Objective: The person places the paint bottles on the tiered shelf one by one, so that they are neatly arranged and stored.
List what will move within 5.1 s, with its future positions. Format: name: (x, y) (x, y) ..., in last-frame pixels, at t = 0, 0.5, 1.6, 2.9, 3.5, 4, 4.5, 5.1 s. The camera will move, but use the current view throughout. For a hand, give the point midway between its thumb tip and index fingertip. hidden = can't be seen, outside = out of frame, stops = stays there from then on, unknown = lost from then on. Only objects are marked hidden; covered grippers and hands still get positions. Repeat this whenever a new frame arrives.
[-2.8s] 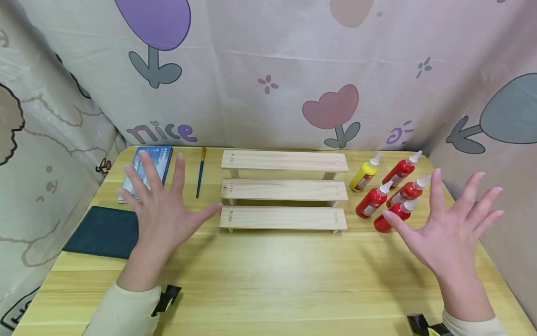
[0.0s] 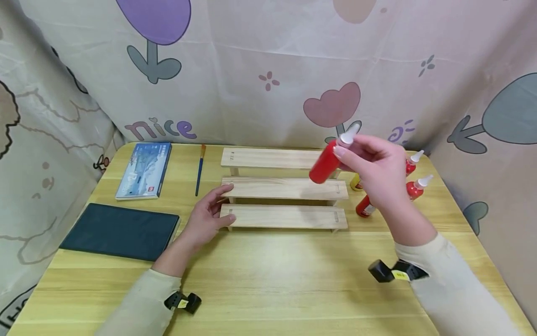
red paint bottle: (329, 160) (295, 142) (249, 140) stops
right hand: (338, 143) (293, 123) (235, 122) (234, 120) (243, 120) (301, 135) (380, 165) (381, 186)

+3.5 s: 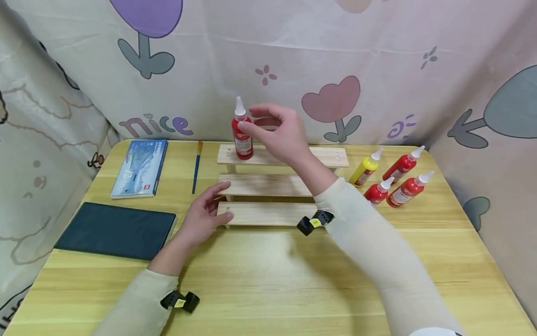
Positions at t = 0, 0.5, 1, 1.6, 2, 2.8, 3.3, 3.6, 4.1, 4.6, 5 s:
red paint bottle: (373, 194) (373, 194) (373, 194) (372, 196) (370, 197) (383, 185) (373, 152) (354, 138) (333, 137) stops
right hand: (239, 117) (299, 132) (380, 163) (381, 183) (378, 188) (393, 170) (386, 129) (362, 116) (336, 114) (332, 116) (341, 116)

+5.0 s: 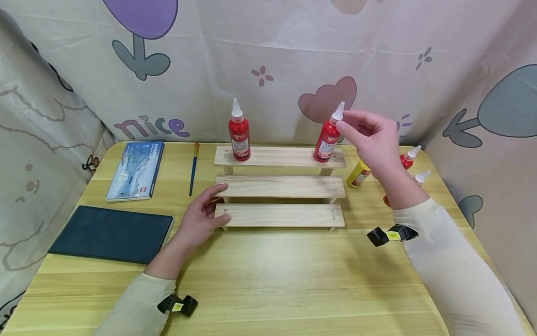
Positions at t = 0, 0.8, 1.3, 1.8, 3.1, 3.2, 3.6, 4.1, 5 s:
yellow paint bottle: (360, 173) (360, 173) (361, 170) (358, 171) (359, 172) (353, 172) (317, 170) (269, 164) (239, 171)
right hand: (338, 117) (378, 142) (368, 154) (362, 157) (368, 153) (359, 153) (320, 150) (264, 147) (226, 155)

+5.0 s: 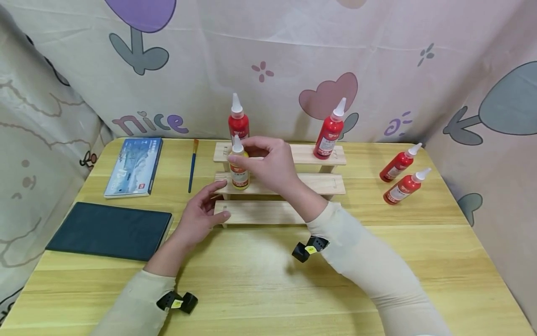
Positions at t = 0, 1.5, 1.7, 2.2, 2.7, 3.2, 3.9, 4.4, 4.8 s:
red paint bottle: (404, 188) (404, 188) (404, 188) (404, 188) (403, 189) (402, 188) (402, 187) (389, 176) (368, 168)
right hand: (226, 152) (316, 191) (344, 194) (408, 194) (417, 175) (413, 177) (412, 174) (401, 164) (379, 153)

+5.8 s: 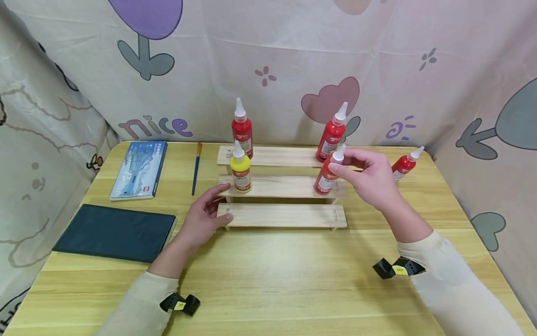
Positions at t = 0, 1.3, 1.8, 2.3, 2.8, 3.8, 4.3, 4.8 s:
red paint bottle: (404, 166) (404, 166) (401, 169) (399, 169) (398, 173) (348, 204) (306, 203) (284, 205)
right hand: (329, 159) (419, 170) (411, 154) (404, 157) (405, 161) (360, 191) (309, 193) (280, 198)

